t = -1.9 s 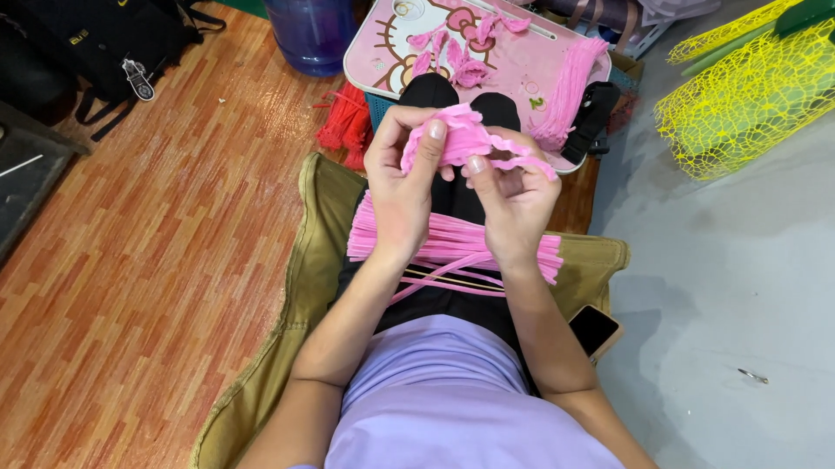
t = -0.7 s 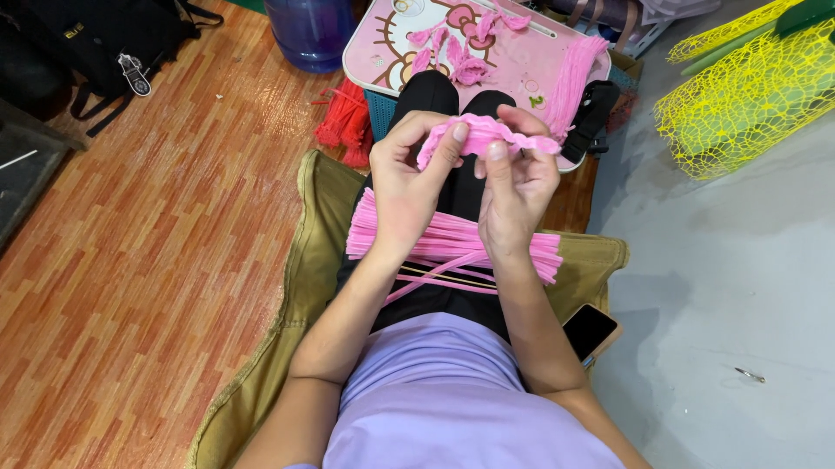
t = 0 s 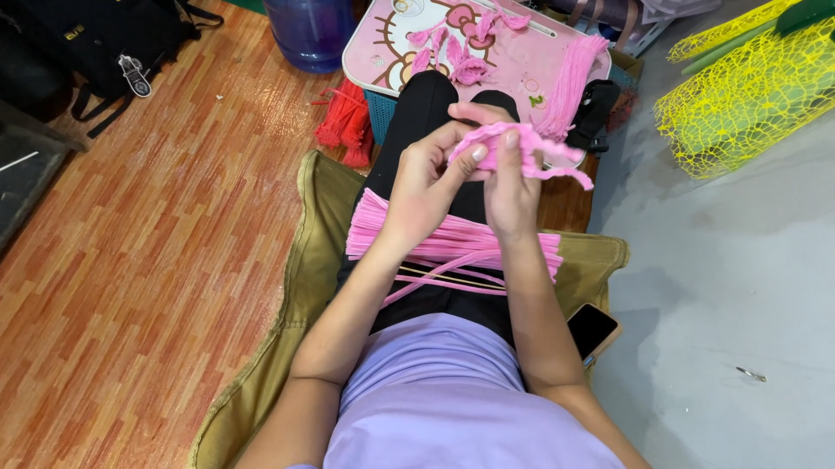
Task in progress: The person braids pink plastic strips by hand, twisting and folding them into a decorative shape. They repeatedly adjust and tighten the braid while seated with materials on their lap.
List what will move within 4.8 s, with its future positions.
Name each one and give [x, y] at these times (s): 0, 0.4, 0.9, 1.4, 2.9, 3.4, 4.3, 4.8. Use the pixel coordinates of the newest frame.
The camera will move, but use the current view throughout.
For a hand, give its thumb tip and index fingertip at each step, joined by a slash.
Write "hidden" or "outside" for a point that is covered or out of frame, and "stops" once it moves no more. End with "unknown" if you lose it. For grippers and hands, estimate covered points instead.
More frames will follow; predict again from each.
pink braided pipe-cleaner piece: [504, 149] [525, 160] [524, 168] [511, 173] [500, 163] [497, 184] [491, 182] [497, 168]
left hand: [494, 143]/[499, 150] [507, 177]/[503, 204] [505, 182]/[506, 209] [497, 190]/[497, 215] [489, 150]/[488, 146] [504, 177]/[484, 187] [485, 157]/[513, 172] [466, 140]/[508, 153]
right hand: [505, 127]/[477, 97] [525, 120]/[453, 137] [531, 119]/[461, 123] [518, 129]/[451, 118] [519, 148]/[469, 137] [526, 161]/[485, 89] [521, 172]/[504, 92] [539, 160]/[501, 82]

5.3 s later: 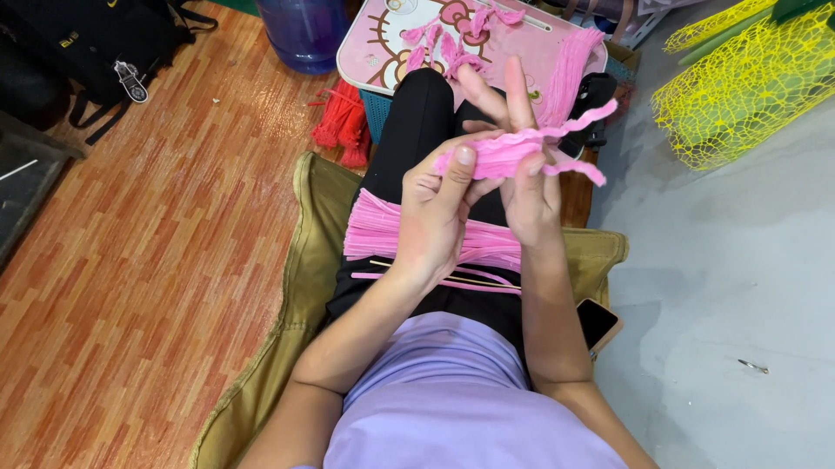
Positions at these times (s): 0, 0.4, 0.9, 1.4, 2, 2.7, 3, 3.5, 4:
pink braided pipe-cleaner piece: [498, 155] [511, 160] [528, 159] [542, 150] [549, 142] [528, 152] [512, 148] [452, 154] [461, 137]
left hand: [468, 151]/[497, 136] [493, 164]/[507, 147] [499, 165]/[508, 202] [529, 180]/[489, 174] [528, 179]/[503, 185] [493, 156]/[499, 176] [511, 159]/[514, 128] [458, 121]/[467, 140] [475, 119]/[479, 129]
right hand: [534, 163]/[514, 61] [536, 140]/[475, 90] [562, 122]/[488, 94] [579, 107]/[498, 82] [568, 86]/[495, 76] [557, 95]/[483, 80] [559, 111]/[487, 56] [488, 177]/[503, 133] [498, 143]/[504, 113]

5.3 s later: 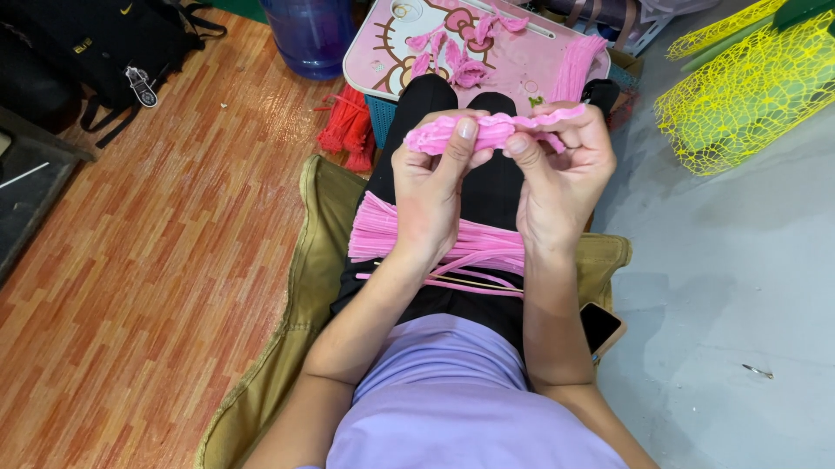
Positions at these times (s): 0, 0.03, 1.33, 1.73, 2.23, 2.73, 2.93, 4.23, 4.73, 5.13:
pink braided pipe-cleaner piece: [472, 133] [475, 133] [464, 137] [462, 139] [477, 141] [474, 144] [476, 144] [475, 135] [477, 137] [455, 129]
left hand: [472, 122]/[482, 117] [472, 122]/[481, 118] [469, 123]/[470, 131] [475, 126]/[468, 131] [475, 115]/[472, 89] [485, 127]/[495, 123] [485, 125]/[497, 125] [501, 134]/[490, 105] [506, 133]/[496, 113] [473, 115]/[466, 107]
right hand: [515, 127]/[546, 110] [518, 126]/[552, 110] [485, 149]/[507, 132] [494, 144]/[509, 134] [507, 132]/[510, 119] [506, 138]/[512, 126] [508, 130]/[512, 121] stops

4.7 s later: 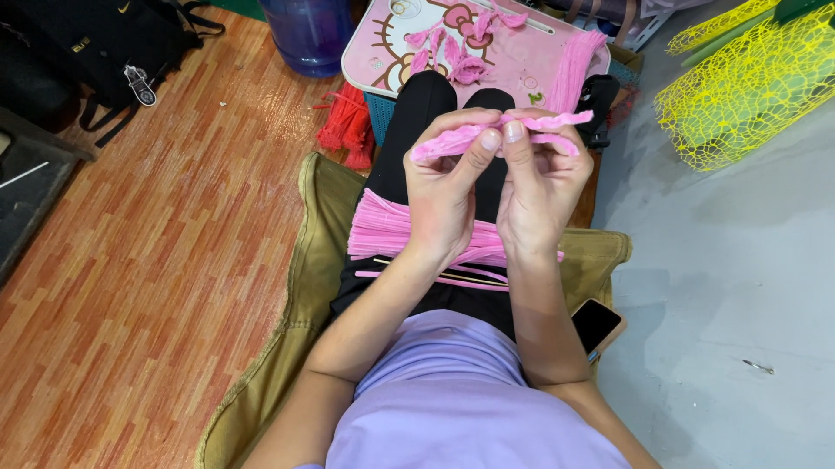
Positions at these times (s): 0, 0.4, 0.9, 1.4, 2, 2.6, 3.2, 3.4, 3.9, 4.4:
pink braided pipe-cleaner piece: [475, 134] [453, 126] [459, 129] [467, 140] [447, 130] [461, 128] [452, 127] [458, 133] [457, 133] [441, 132]
left hand: [504, 130]/[494, 109] [470, 112]/[463, 104] [486, 125]/[481, 117] [499, 144]/[498, 129] [478, 120]/[475, 116] [490, 133]/[483, 127] [462, 127]/[467, 125] [465, 129]/[469, 124] [458, 128]/[460, 125] [452, 140]/[456, 141]
right hand: [510, 122]/[517, 112] [508, 125]/[515, 118] [539, 122]/[520, 141] [503, 99]/[517, 94] [466, 153]/[516, 152] [482, 93]/[529, 78] [464, 128]/[509, 105] [469, 134]/[494, 113] [465, 134]/[493, 115] [463, 149]/[467, 131]

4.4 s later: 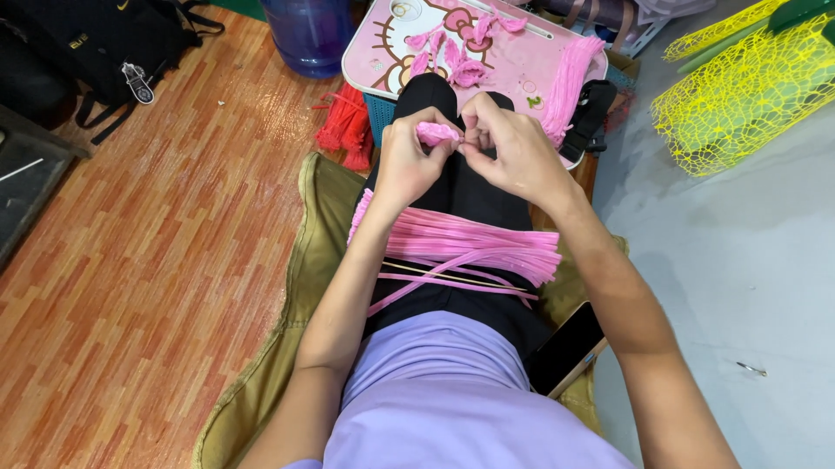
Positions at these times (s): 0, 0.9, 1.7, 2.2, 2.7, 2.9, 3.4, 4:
pink braided pipe-cleaner piece: [441, 133] [440, 133] [436, 132] [443, 135] [448, 133] [450, 136] [447, 150] [447, 146]
left hand: [452, 141]/[456, 142] [460, 141]/[466, 129] [438, 114]/[460, 119] [472, 126]/[478, 144] [472, 128]/[485, 146] [462, 129]/[475, 140] [450, 125]/[449, 143] [448, 126]/[435, 142]
right hand: [463, 150]/[467, 132] [466, 141]/[460, 155] [454, 143]/[457, 163] [461, 152]/[454, 174] [463, 155]/[454, 176] [457, 154]/[451, 175] [454, 163]/[449, 184] [458, 159]/[456, 179]

